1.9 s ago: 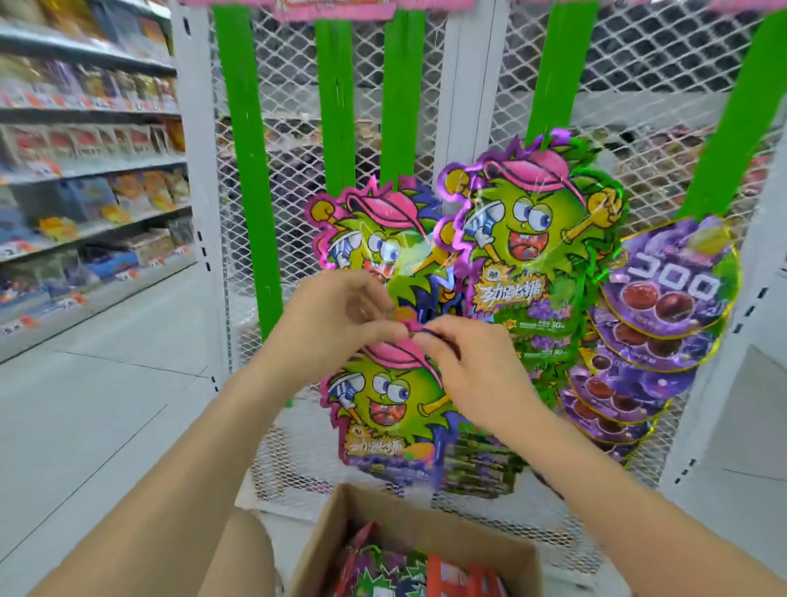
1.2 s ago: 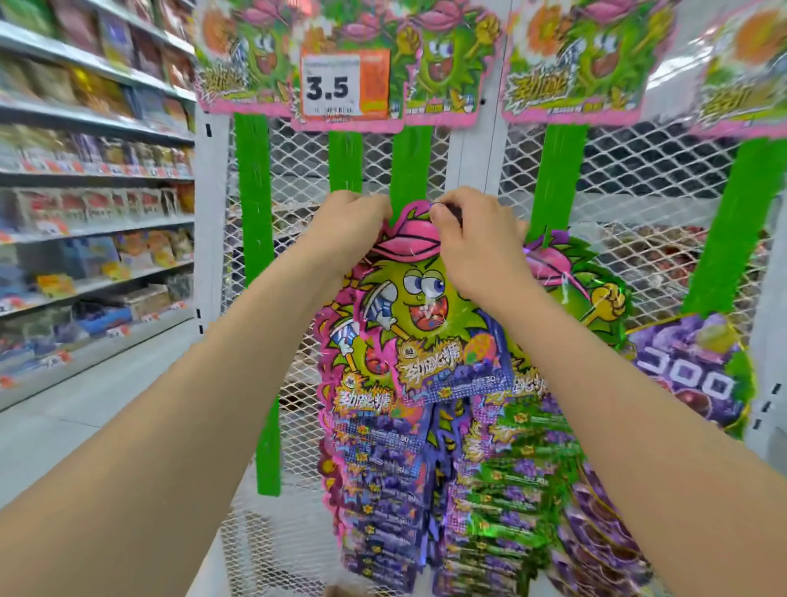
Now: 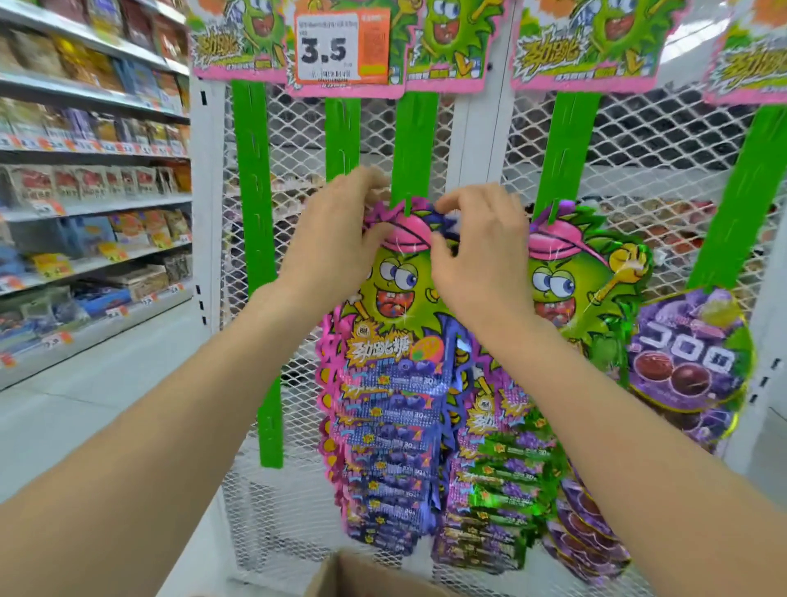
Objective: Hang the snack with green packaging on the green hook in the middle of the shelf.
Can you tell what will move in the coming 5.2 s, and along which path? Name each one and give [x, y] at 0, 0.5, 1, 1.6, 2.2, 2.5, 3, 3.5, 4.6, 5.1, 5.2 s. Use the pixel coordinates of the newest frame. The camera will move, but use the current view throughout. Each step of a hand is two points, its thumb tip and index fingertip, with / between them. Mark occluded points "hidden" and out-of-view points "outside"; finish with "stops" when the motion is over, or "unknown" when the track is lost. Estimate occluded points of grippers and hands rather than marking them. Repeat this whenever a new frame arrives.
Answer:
blue cartoon candy packet: [400, 302] [368, 323] stops
blue cartoon candy packet: hidden hidden hidden outside outside [422, 564] [407, 344] [432, 250] [405, 238] stops
left hand: [387, 227]/[385, 191] outside outside outside [383, 552]/[382, 566] [380, 462]/[383, 458] [381, 247]/[398, 239] [397, 150]/[405, 160] [388, 373]/[394, 364] outside outside
right hand: [436, 232]/[441, 211] outside outside outside outside [453, 521]/[442, 506] [429, 266]/[444, 285] [443, 143]/[445, 147] [457, 364]/[447, 349] outside outside

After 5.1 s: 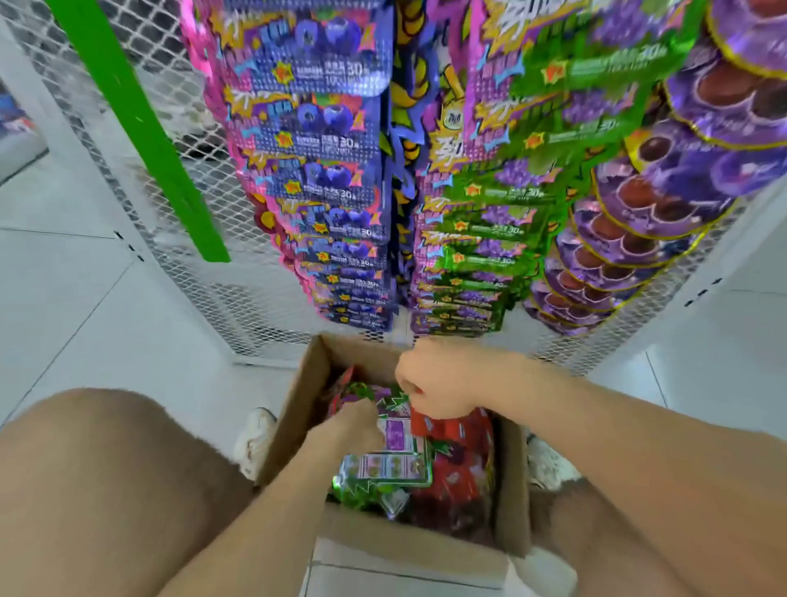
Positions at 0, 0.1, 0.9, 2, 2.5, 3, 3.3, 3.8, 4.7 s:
green cartoon candy packet: [387, 449] [392, 447] [398, 440] [476, 187] outside hidden outside outside outside
left hand: [378, 436]/[369, 428] [378, 453]/[363, 445] [380, 455]/[362, 448] [417, 59]/[402, 138] unknown
right hand: [425, 387]/[436, 393] [425, 382]/[434, 388] [427, 386]/[438, 386] [461, 127]/[494, 115] unknown

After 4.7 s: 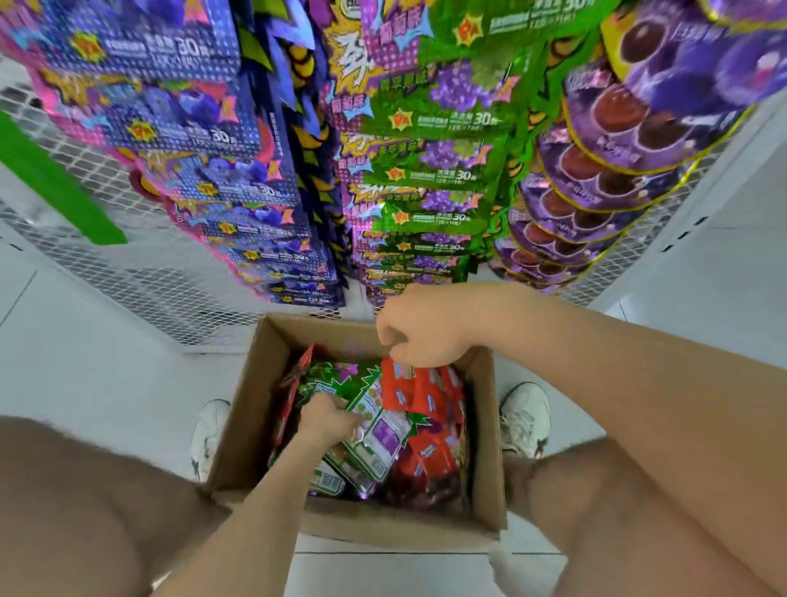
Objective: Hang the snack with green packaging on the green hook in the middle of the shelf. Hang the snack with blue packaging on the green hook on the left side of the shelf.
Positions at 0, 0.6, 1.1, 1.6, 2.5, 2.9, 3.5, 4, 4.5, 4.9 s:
green cartoon candy packet: [375, 431] [396, 436] [355, 396] hidden hidden hidden hidden hidden hidden hidden
green cartoon candy packet: hidden hidden hidden hidden hidden hidden hidden hidden [429, 450] [298, 387]
left hand: [365, 419]/[344, 425] [422, 400]/[383, 406] [315, 301]/[312, 309] unknown
right hand: [397, 343]/[405, 340] [394, 348]/[411, 318] [382, 334]/[417, 331] unknown

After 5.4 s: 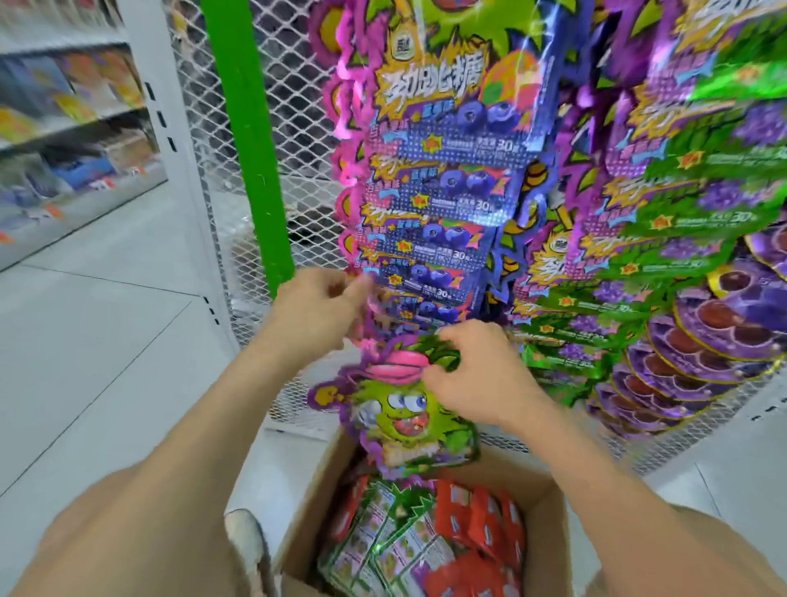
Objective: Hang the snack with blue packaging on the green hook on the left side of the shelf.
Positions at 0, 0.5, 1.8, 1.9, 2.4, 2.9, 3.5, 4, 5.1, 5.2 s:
green cartoon candy packet: [403, 412] [370, 450] [369, 362] [375, 371] [388, 379] [386, 386] [361, 406] [350, 437] [325, 434] [308, 444]
green plastic hanging strip: [252, 142] [265, 142] [249, 94] [249, 104] [211, 92] [211, 92] [211, 92] [211, 92] [266, 155] [263, 158]
green plastic hanging strip: outside outside outside outside [357, 143] [334, 114] [322, 107] [255, 88] [306, 172] [306, 172]
left hand: [369, 280]/[357, 315] [300, 293]/[277, 276] [287, 275]/[284, 280] [272, 276]/[260, 273] [364, 251]/[337, 250] [348, 251]/[312, 247] [344, 269]/[307, 247] [300, 303]/[274, 317] [304, 303]/[285, 316] [294, 329]/[273, 346]
right hand: [427, 368]/[434, 360] [370, 405]/[375, 386] [404, 342]/[383, 311] [408, 345]/[392, 314] [429, 365]/[406, 328] [420, 360]/[403, 330] [387, 372]/[373, 358] [366, 397]/[358, 374] [335, 385]/[330, 349] [327, 390]/[324, 355]

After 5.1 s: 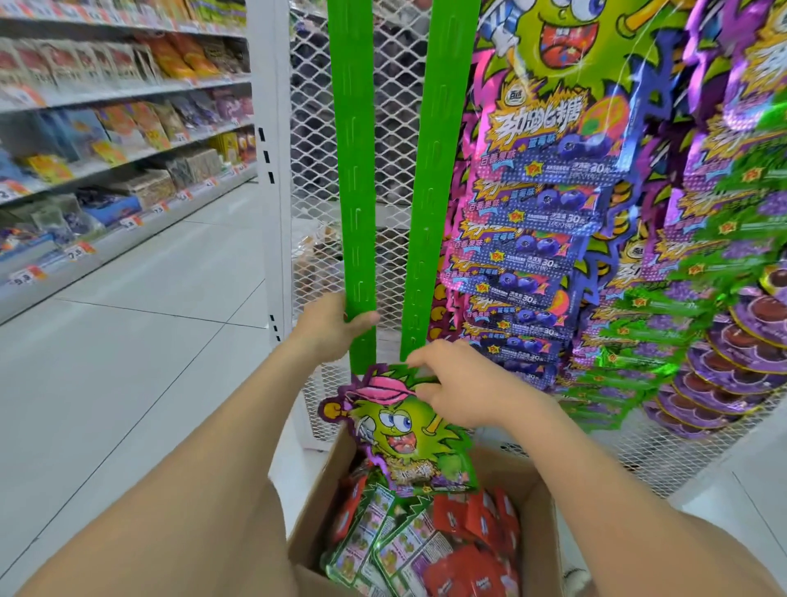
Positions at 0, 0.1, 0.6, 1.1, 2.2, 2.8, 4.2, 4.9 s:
green cartoon candy packet: [403, 437] [389, 446] [358, 437] [355, 455] [357, 429] [353, 369] stops
green cartoon candy packet: [412, 548] [412, 548] [412, 548] [412, 548] [412, 548] [403, 541] [442, 448] [384, 368]
green plastic hanging strip: [357, 185] [359, 187] [330, 186] [346, 210] [351, 217] [348, 243] [348, 243] [363, 177]
left hand: [379, 314]/[360, 328] [372, 338]/[354, 355] [362, 329]/[347, 359] [355, 367]/[335, 382] [341, 352]/[324, 370] [371, 505]/[367, 513] [424, 468]/[414, 459] [358, 280]/[352, 281]
right hand: [419, 386]/[406, 356] [413, 391]/[402, 361] [381, 357]/[401, 383] [373, 375]/[394, 386] [367, 375]/[390, 395] [452, 468]/[466, 467] [425, 408]/[435, 429] [396, 331]/[410, 349]

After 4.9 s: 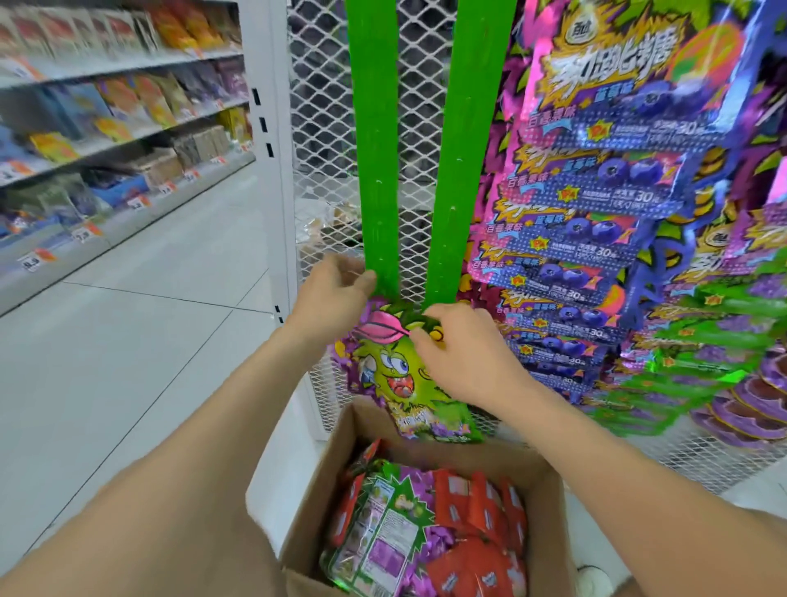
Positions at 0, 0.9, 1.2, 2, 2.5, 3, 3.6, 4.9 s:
green cartoon candy packet: [403, 375] [384, 386] [379, 374] [384, 342] stops
green cartoon candy packet: [384, 529] [384, 529] [384, 529] [383, 531] [394, 531] [420, 510] [397, 383] [389, 369]
green plastic hanging strip: [378, 148] [360, 161] [369, 172] [390, 254] [390, 254] [390, 254] [390, 254] [361, 123]
left hand: [372, 268]/[365, 270] [361, 271]/[373, 301] [368, 302]/[355, 310] [379, 522]/[356, 494] [386, 539]/[350, 514] [443, 484]/[414, 484] [358, 293]/[348, 255] [374, 252]/[368, 290]
right hand: [415, 328]/[431, 349] [393, 317]/[418, 347] [408, 341]/[441, 350] [491, 467]/[507, 464] [467, 469]/[489, 471] [436, 414]/[474, 441] [433, 345]/[414, 326] [399, 281]/[398, 274]

